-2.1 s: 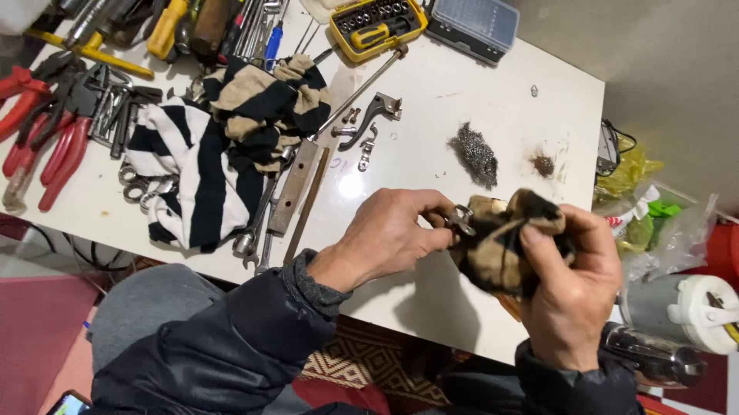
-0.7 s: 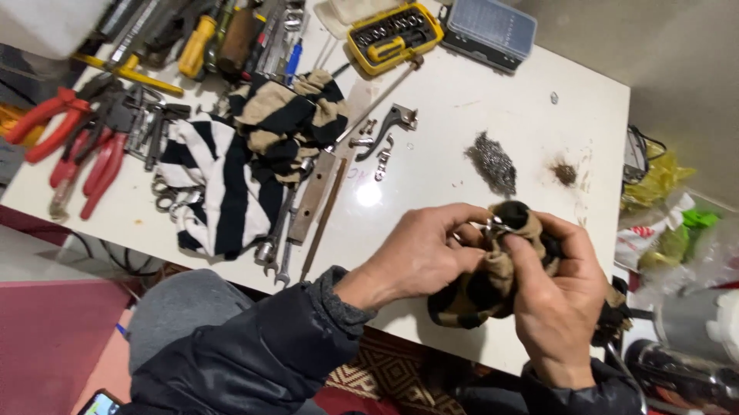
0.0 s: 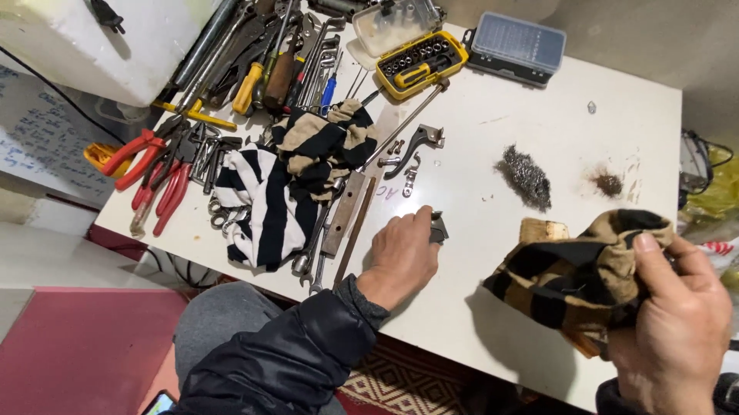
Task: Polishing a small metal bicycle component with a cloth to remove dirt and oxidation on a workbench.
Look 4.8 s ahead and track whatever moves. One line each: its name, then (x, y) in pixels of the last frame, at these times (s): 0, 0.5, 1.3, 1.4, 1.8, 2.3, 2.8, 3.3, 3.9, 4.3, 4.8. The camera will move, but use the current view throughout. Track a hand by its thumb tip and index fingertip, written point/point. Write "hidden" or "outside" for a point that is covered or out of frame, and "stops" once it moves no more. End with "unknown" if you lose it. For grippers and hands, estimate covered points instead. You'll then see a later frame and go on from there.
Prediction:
tan and black striped cloth: (577, 274) (574, 280) (494, 261) (493, 261) (507, 262) (540, 273) (494, 282) (503, 310) (506, 283) (492, 290) (525, 266)
metal brake lever: (438, 228) (407, 226) (388, 244) (388, 244) (383, 249) (381, 261) (446, 266) (488, 257) (482, 250) (472, 267) (474, 271)
left hand: (435, 248)/(427, 219) (411, 241)/(399, 213) (411, 173)/(403, 166) (415, 194)/(404, 179) (393, 236)/(399, 211) (388, 258)/(385, 227) (452, 228)/(434, 217) (485, 261)/(485, 262) (484, 251)/(484, 251) (467, 276)/(479, 258) (467, 275)/(455, 255)
right hand: (643, 233)/(645, 229) (620, 246)/(626, 235) (487, 318)/(484, 263) (487, 308)/(484, 273) (521, 294)/(512, 247) (550, 274)/(541, 256) (504, 290)/(495, 253) (490, 292)/(481, 269) (524, 313)/(514, 278) (492, 297)/(486, 269) (531, 299)/(529, 249)

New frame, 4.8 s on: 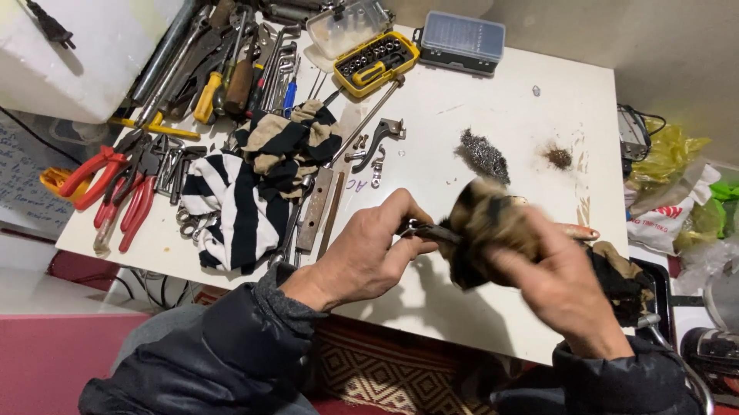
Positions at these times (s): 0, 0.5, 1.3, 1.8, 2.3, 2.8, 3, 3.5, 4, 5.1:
tan and black striped cloth: (485, 231) (480, 221) (519, 210) (500, 227) (466, 224) (489, 206) (513, 206) (510, 213) (502, 226) (525, 204)
metal brake lever: (434, 233) (440, 250) (421, 264) (392, 245) (377, 239) (395, 247) (364, 216) (370, 266) (345, 235) (345, 235)
metal brake lever: (378, 137) (378, 137) (378, 137) (378, 137) (378, 137) (378, 137) (378, 137) (378, 137) (381, 135) (439, 137)
left hand: (432, 243)/(419, 226) (430, 244)/(443, 237) (419, 248)/(429, 253) (418, 221)/(425, 231) (422, 228)/(408, 213) (412, 237)/(416, 239) (383, 214)/(377, 211) (341, 253)/(354, 258) (351, 178)/(366, 178) (420, 174)/(410, 186)
right hand: (493, 258)/(487, 215) (480, 212)/(459, 201) (521, 188)/(518, 184) (503, 198)/(499, 183) (480, 210)/(459, 187) (485, 186)/(487, 183) (524, 186)/(527, 180) (505, 201)/(507, 185) (495, 214)/(496, 201) (538, 190)/(528, 203)

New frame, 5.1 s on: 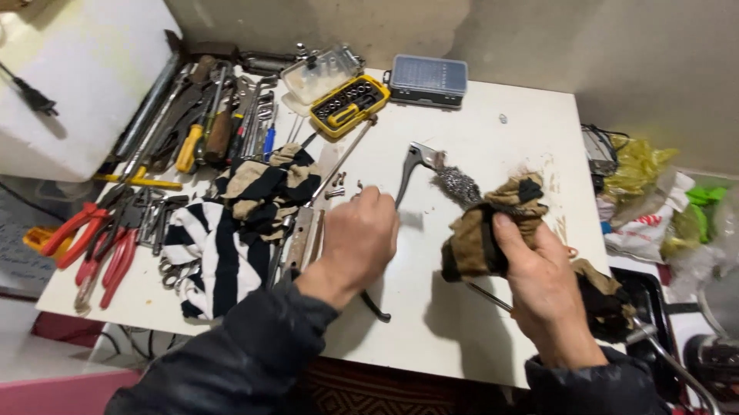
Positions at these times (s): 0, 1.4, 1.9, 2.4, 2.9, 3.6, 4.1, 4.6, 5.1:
tan and black striped cloth: (491, 231) (443, 252) (449, 246) (452, 250) (463, 271) (463, 251) (448, 261) (461, 258) (475, 260)
metal brake lever: (409, 171) (401, 294) (407, 283) (418, 239) (411, 246) (413, 246) (346, 210) (356, 210) (405, 237)
left hand: (390, 209)/(383, 221) (412, 222)/(422, 211) (419, 230)/(440, 224) (422, 262)/(428, 209) (423, 277)/(437, 229) (425, 261)/(415, 199) (407, 260)/(414, 210) (402, 267)/(422, 214) (428, 269)/(417, 204)
right hand: (501, 217)/(495, 229) (440, 257)/(441, 227) (447, 242)/(462, 243) (464, 244)/(447, 218) (455, 252)/(454, 235) (464, 259)/(458, 216) (438, 257)/(436, 244) (445, 265)/(450, 230) (493, 241)/(485, 225)

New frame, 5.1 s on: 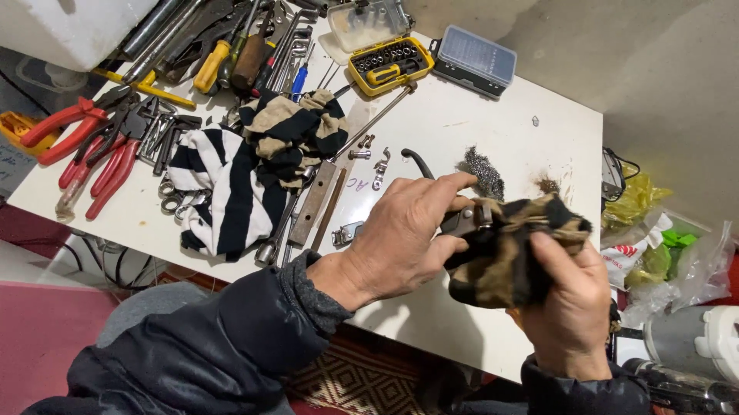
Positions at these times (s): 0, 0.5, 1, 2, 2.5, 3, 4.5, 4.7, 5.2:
tan and black striped cloth: (510, 251) (493, 251) (495, 249) (489, 243) (492, 263) (508, 246) (479, 237) (481, 236) (482, 242)
metal brake lever: (453, 213) (447, 194) (452, 211) (455, 230) (475, 233) (432, 266) (462, 274) stops
left hand: (461, 250)/(473, 182) (446, 249)/(482, 212) (444, 249)/(480, 201) (444, 235)/(467, 220) (466, 227)/(480, 209) (453, 214)/(457, 222) (458, 229)/(473, 215) (456, 233)/(461, 201) (448, 237)/(477, 217)
right hand: (536, 236)/(530, 219) (501, 223)/(509, 224) (494, 232)/(491, 231) (475, 245)/(481, 230) (498, 240)/(500, 213) (527, 219)/(513, 205) (466, 242)/(478, 199) (475, 242)/(488, 196) (469, 238)/(472, 221)

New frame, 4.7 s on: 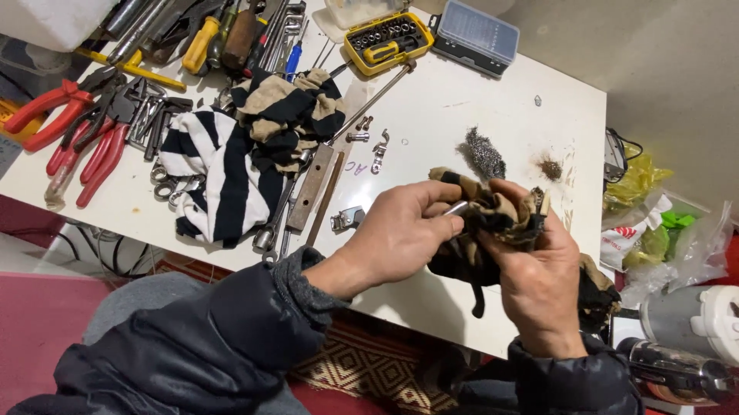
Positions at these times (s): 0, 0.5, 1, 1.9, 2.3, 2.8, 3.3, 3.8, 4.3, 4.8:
tan and black striped cloth: (485, 225) (486, 231) (489, 235) (487, 232) (473, 240) (490, 238) (479, 257) (492, 254) (488, 253) (504, 234)
metal brake lever: (471, 261) (467, 263) (461, 264) (467, 283) (445, 268) (449, 259) (423, 245) (449, 255) (436, 248) (434, 242)
left hand: (460, 222)/(463, 189) (451, 227)/(480, 206) (452, 226)/(465, 196) (463, 238)/(451, 219) (448, 232)/(438, 215) (450, 217)/(442, 192) (449, 209)/(464, 200) (467, 234)/(472, 206) (465, 217)/(474, 199) (448, 199)/(458, 188)
right hand: (479, 232)/(493, 184) (472, 227)/(475, 209) (477, 230)/(482, 200) (485, 230)/(482, 235) (468, 227)/(470, 241) (484, 215)/(475, 223) (474, 228)/(471, 214) (486, 230)/(482, 214) (489, 235)/(478, 219) (530, 218)/(518, 192)

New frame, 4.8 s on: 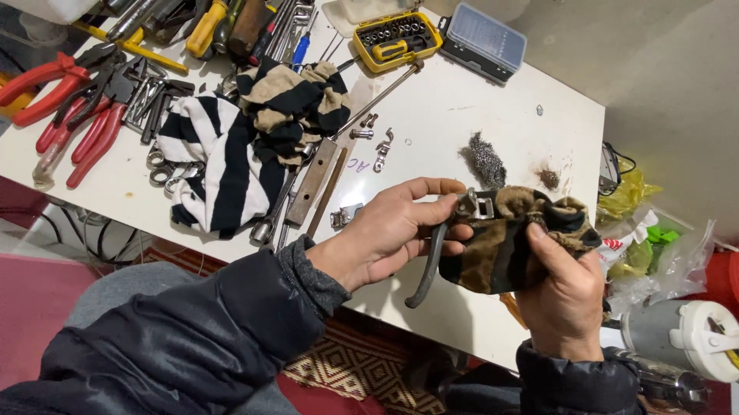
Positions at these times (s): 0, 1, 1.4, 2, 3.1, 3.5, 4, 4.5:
tan and black striped cloth: (508, 240) (514, 243) (510, 242) (500, 248) (451, 269) (469, 287) (492, 243) (406, 241)
metal brake lever: (438, 244) (438, 250) (466, 240) (448, 260) (440, 253) (464, 249) (420, 200) (425, 188)
left hand: (455, 201)/(464, 191) (455, 213)/(460, 205) (458, 200)/(448, 201) (446, 234)/(451, 225) (447, 232)/(443, 237) (465, 241)/(465, 234) (404, 168)/(401, 158) (404, 158)/(397, 150)
right hand: (535, 225)/(524, 199) (520, 232)/(522, 213) (552, 222)/(505, 211) (499, 244)/(494, 226) (474, 266)/(465, 266) (463, 275)/(468, 256) (471, 237)/(496, 241) (411, 255)/(410, 238)

